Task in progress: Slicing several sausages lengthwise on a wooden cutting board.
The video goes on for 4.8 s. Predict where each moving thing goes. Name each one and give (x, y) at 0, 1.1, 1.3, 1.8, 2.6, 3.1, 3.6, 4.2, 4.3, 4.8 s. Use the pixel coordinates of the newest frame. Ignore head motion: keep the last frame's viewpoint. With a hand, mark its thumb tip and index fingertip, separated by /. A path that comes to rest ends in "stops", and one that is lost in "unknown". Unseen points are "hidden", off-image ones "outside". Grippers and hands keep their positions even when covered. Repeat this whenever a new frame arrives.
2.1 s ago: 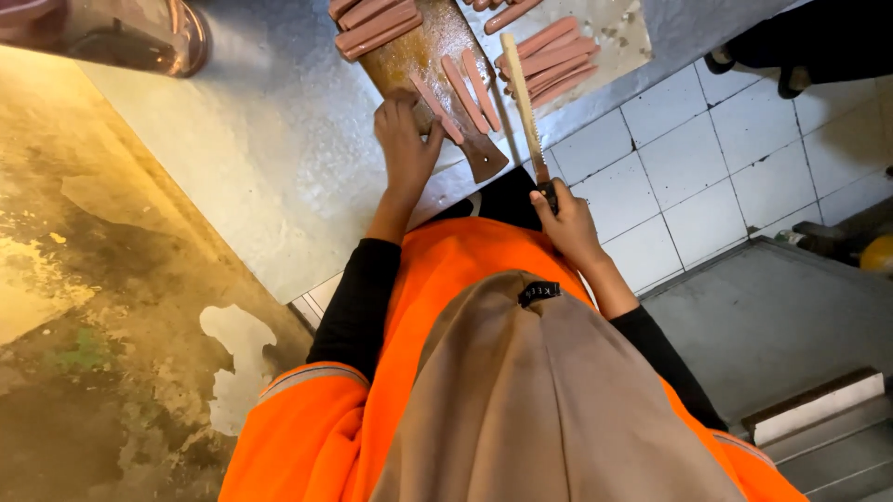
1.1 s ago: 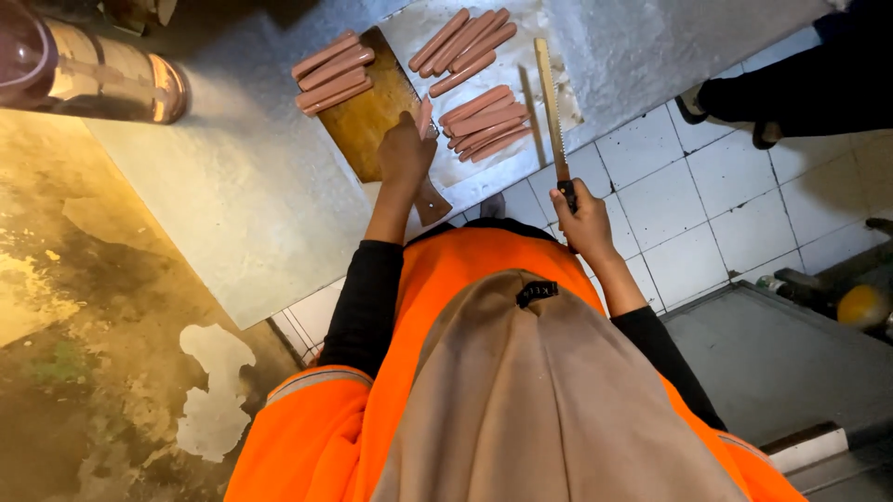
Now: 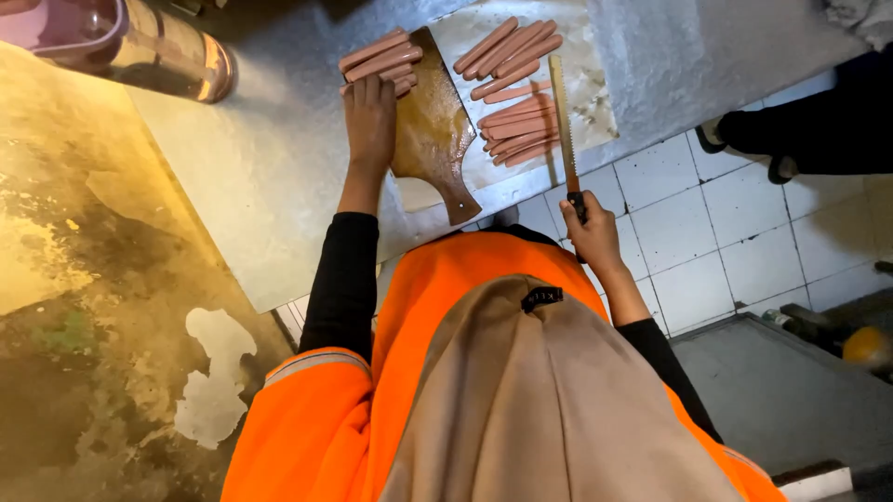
long serrated knife with black handle: (567, 142) (556, 149) (566, 131) (572, 122) (447, 156) stops
pink sausage: (396, 88) (425, 146) (426, 150) (423, 149) (429, 148) stops
left hand: (392, 93)/(391, 85) (431, 163)/(430, 129) (431, 162)/(431, 132) (432, 169)/(431, 130) (450, 179)/(428, 128) stops
right hand: (563, 205)/(568, 212) (574, 206)/(583, 177) (594, 174)/(598, 148) (623, 160)/(616, 127) (462, 233)/(471, 223) (460, 233)/(470, 223) (462, 229)/(474, 226) (462, 229)/(478, 226) (461, 229)/(478, 223) (457, 220)/(479, 209)

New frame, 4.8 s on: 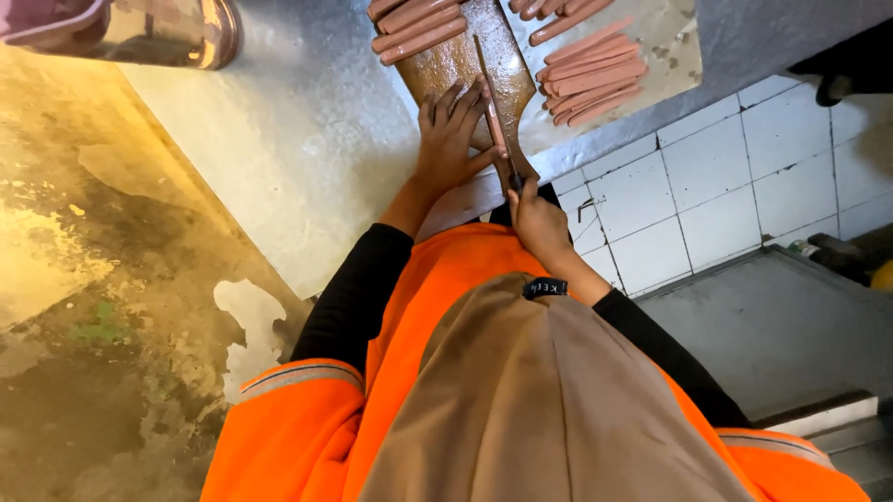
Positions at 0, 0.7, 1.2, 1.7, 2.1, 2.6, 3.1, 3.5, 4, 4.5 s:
long serrated knife with black handle: (497, 117) (503, 141) (524, 179) (615, 150) (707, 157) (701, 179) (531, 142) (505, 136) (499, 135) (498, 132)
pink sausage: (493, 117) (492, 115) (490, 120) (509, 131) (480, 114) (480, 114) (490, 124) stops
thin pink sausage strip: hidden hidden hidden (530, 142) (571, 134) (596, 82) (587, 64) hidden hidden hidden
left hand: (509, 151)/(488, 95) (502, 149)/(484, 92) (504, 150)/(482, 91) (509, 136)/(520, 117) (552, 131)/(553, 126) (570, 89)/(579, 68) (499, 146)/(481, 95) (501, 147)/(485, 99) stops
right hand: (512, 193)/(537, 179) (519, 212)/(539, 208) (552, 250)/(570, 245) (598, 219)/(607, 224) (641, 225)/(639, 230) (639, 232)/(634, 232) (542, 222)/(544, 209) (523, 216)/(530, 202) (518, 214)/(532, 205) (515, 211)/(531, 203)

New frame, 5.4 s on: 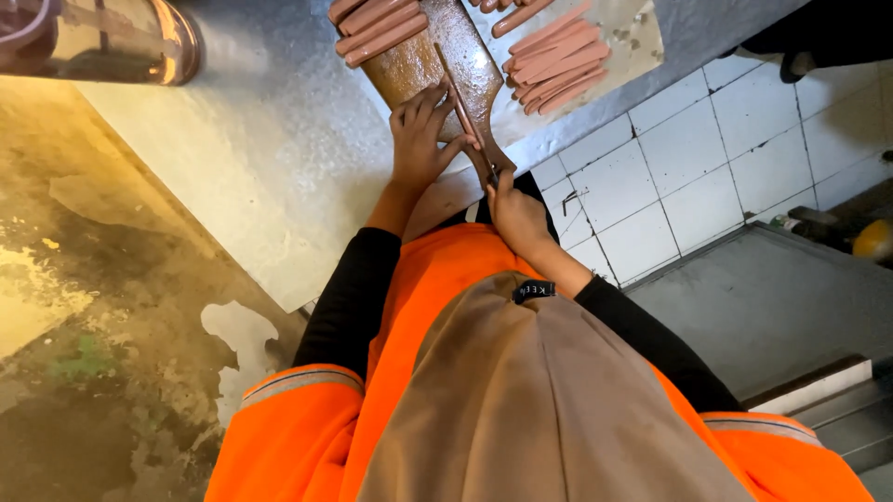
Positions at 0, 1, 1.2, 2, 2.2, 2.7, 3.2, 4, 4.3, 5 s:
long serrated knife with black handle: (467, 119) (476, 135) (493, 158) (489, 127) (486, 112) (503, 89) (639, 32) (682, 60) (657, 34) (576, 74)
pink sausage: (463, 114) (462, 109) (461, 109) (450, 108) (451, 105) (439, 91) (442, 71) (536, 8) (527, 8) hidden
pink sausage: (386, 39) (386, 39) (386, 39) (386, 39) (386, 39) (386, 39) (386, 39) (386, 39) (371, 15) (387, 28)
thin pink sausage strip: hidden hidden hidden (460, 79) (454, 72) (494, 77) (544, 53) hidden hidden hidden
left hand: (479, 139)/(455, 96) (480, 135)/(454, 89) (478, 135)/(454, 89) (439, 104)/(423, 92) (464, 90)/(437, 106) (451, 104)/(431, 98) (443, 105)/(428, 100) (531, 63)/(527, 26) (396, 30)/(392, 1) (373, 23)/(372, 21)
right hand: (489, 188)/(510, 179) (493, 200)/(513, 197) (518, 226)/(535, 220) (529, 174)/(534, 149) (529, 169)/(530, 140) (556, 149)/(554, 116) (626, 126)/(649, 97) (647, 141)/(670, 124) (627, 129)/(646, 104) (562, 168)/(574, 143)

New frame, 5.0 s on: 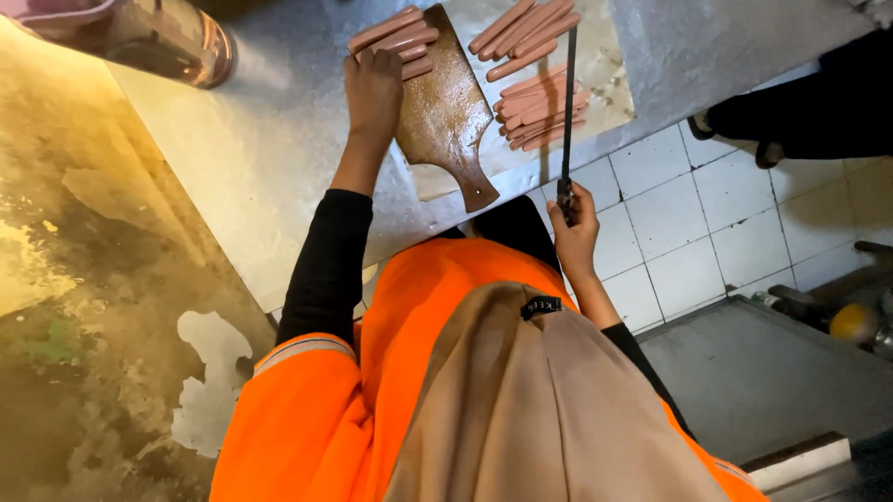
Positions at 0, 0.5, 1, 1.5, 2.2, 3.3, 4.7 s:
long serrated knife with black handle: (568, 125) (479, 165) (465, 168) (463, 163) (462, 163) (457, 156) (484, 184)
pink sausage: (407, 70) (449, 148) (450, 147) (453, 148) (453, 149) (452, 150) (455, 140)
left hand: (395, 65)/(394, 64) (452, 145)/(440, 117) (455, 160)/(443, 121) (458, 163)/(444, 118) (459, 166)/(443, 120) (452, 164)/(444, 126) (475, 180)/(445, 124)
right hand: (551, 206)/(564, 185) (493, 238)/(495, 221) (480, 236)/(488, 217) (484, 231)/(493, 213) (480, 228)/(497, 221) (473, 216)/(492, 207) (501, 248)/(512, 239)

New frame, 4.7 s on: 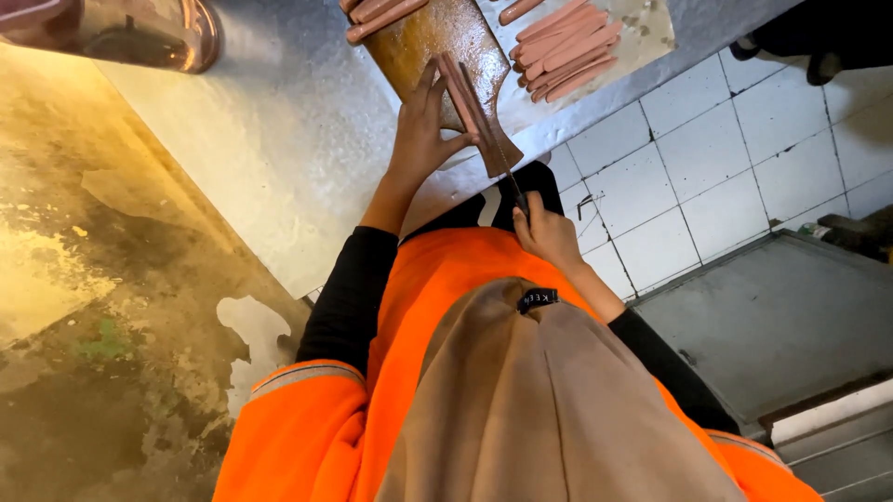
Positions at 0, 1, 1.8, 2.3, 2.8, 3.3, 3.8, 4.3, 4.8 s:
long serrated knife with black handle: (494, 142) (474, 126) (469, 123) (469, 121) (466, 122) (464, 115) (463, 115) (458, 111) (478, 115)
left hand: (484, 139)/(445, 79) (470, 123)/(449, 75) (470, 128)/(450, 81) (472, 129)/(450, 85) (469, 128)/(445, 89) (470, 126)/(451, 82) (470, 128)/(449, 85) (465, 125)/(444, 82) (470, 114)/(448, 68)
right hand: (518, 212)/(530, 200) (496, 196)/(507, 183) (492, 191)/(507, 184) (491, 187)/(508, 176) (491, 184)/(513, 160) (490, 180)/(509, 174) (487, 181)/(507, 165) (484, 173)/(506, 155) (512, 182)/(521, 160)

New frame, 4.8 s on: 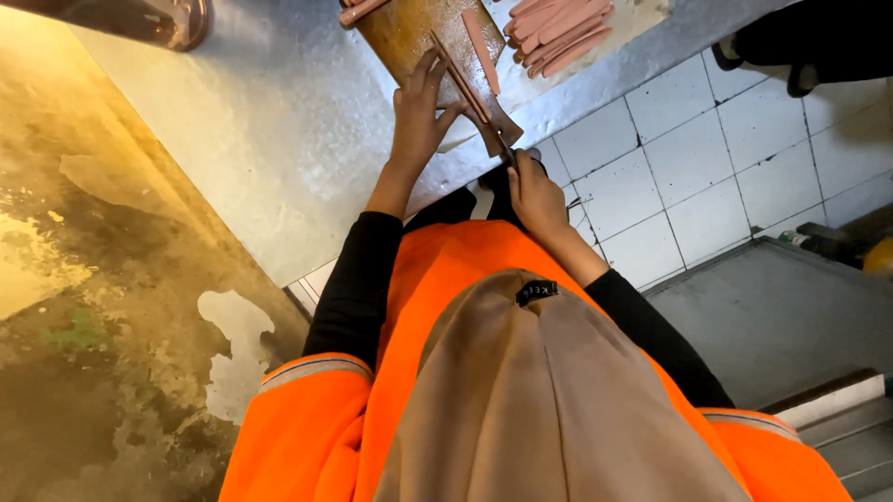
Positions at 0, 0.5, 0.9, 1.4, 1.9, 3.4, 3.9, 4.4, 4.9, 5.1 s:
long serrated knife with black handle: (477, 106) (478, 127) (478, 121) (483, 124) (533, 92) outside outside outside outside outside
pink sausage: (462, 84) (461, 101) (465, 103) (465, 106) (464, 103) (539, 2) outside outside outside outside
thin pink sausage strip: (481, 52) (481, 52) (481, 52) (481, 52) (481, 52) outside outside hidden hidden hidden
left hand: (470, 105)/(447, 59) (428, 78)/(437, 61) (440, 67)/(436, 63) (443, 59)/(449, 46) (463, 96)/(448, 106) (518, 24)/outside (535, 12)/outside outside outside outside
right hand: (511, 174)/(520, 152) (510, 174)/(531, 165) (508, 173)/(528, 172) (509, 177)/(521, 180) (541, 163)/(546, 172) (634, 100)/(629, 108) (613, 77)/(608, 84) outside outside outside

